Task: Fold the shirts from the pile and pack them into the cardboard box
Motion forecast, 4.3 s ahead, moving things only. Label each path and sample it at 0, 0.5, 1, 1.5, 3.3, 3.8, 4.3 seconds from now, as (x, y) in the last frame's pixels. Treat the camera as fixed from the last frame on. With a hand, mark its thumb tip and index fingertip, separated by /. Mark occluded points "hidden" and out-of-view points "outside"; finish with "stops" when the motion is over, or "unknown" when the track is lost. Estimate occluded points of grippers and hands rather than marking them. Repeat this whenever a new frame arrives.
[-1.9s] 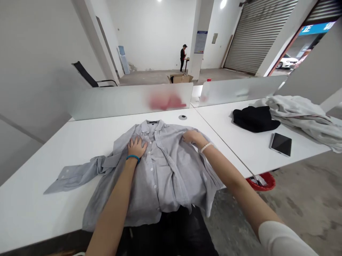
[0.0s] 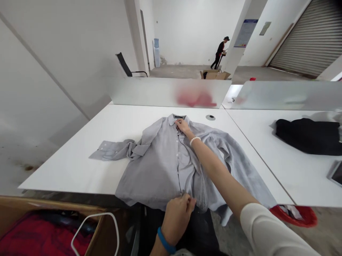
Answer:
left hand: (193, 199)/(193, 206) (212, 209)/(208, 207) (207, 207)/(206, 206) (190, 215)/(183, 199) (184, 226)/(189, 227) (187, 215)/(184, 205) (188, 211)/(189, 216)
right hand: (176, 122)/(176, 122) (184, 128)/(178, 126) (183, 126)/(181, 125) (181, 123)/(181, 119) (183, 122)/(180, 121) (185, 125)/(180, 122) (189, 125)/(185, 123)

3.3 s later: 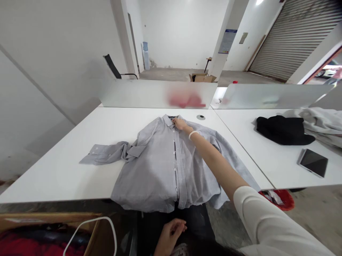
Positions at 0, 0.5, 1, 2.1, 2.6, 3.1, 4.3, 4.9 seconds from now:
light grey button-up shirt: (175, 162) (174, 162) (175, 162) (174, 161) (172, 160) (174, 158) (174, 158) (173, 151)
left hand: (182, 221)/(186, 222) (184, 209)/(180, 201) (184, 205)/(185, 210) (179, 215)/(183, 218) (175, 209)/(181, 205) (178, 204)/(182, 205) (166, 117)/(169, 116) (170, 112)/(168, 112)
right hand: (175, 122)/(172, 121) (177, 125)/(172, 123) (181, 125)/(177, 123) (175, 126)/(170, 125) (173, 122)/(171, 122) (172, 122)/(171, 122) (176, 115)/(174, 112) (177, 113)/(175, 112)

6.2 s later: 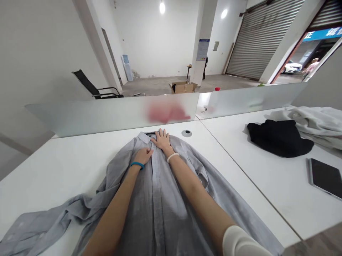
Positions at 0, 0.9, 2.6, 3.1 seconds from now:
light grey button-up shirt: (156, 191) (156, 203) (156, 207) (158, 208)
left hand: (152, 150)/(151, 156) (157, 164)/(152, 155) (159, 167)/(157, 157) (159, 167)/(156, 157)

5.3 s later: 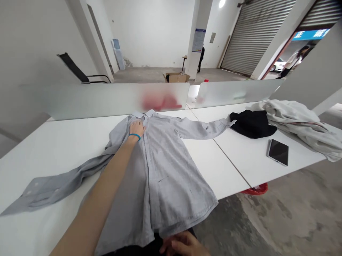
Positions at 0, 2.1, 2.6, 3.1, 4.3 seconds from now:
left hand: (146, 126)/(142, 125) (148, 146)/(145, 150) (163, 144)/(160, 138) (170, 151)/(166, 142) (76, 161)/(72, 160)
right hand: (173, 246)/(163, 247) (163, 232)/(162, 249) (207, 180)/(202, 178) (229, 128)/(227, 127) (153, 169)/(148, 161)

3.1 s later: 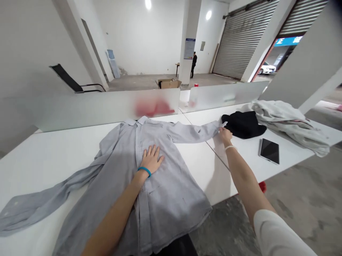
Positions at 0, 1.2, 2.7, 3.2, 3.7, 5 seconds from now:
left hand: (163, 156)/(159, 147) (61, 174)/(57, 173) (10, 99)/(13, 88) (131, 157)/(137, 155) (128, 154)/(132, 151) (128, 154)/(130, 146)
right hand: (221, 130)/(219, 129) (143, 177)/(138, 169) (133, 196)/(128, 181) (144, 138)/(142, 136) (129, 128)/(131, 128) unknown

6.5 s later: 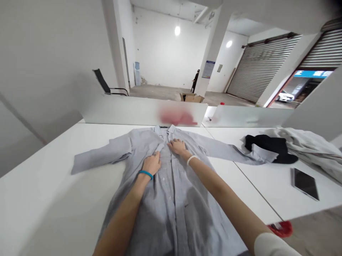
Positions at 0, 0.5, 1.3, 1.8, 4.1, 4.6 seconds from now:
light grey button-up shirt: (171, 183) (172, 177) (172, 176) (171, 174) (170, 179) (170, 180)
left hand: (158, 159)/(159, 156) (169, 160)/(170, 159) (172, 164)/(175, 162) (174, 163)/(176, 164) unknown
right hand: (169, 142)/(170, 141) (164, 133)/(164, 134) (164, 131)/(164, 130) (166, 128)/(167, 128) (171, 127)/(169, 128) (167, 129)/(166, 129)

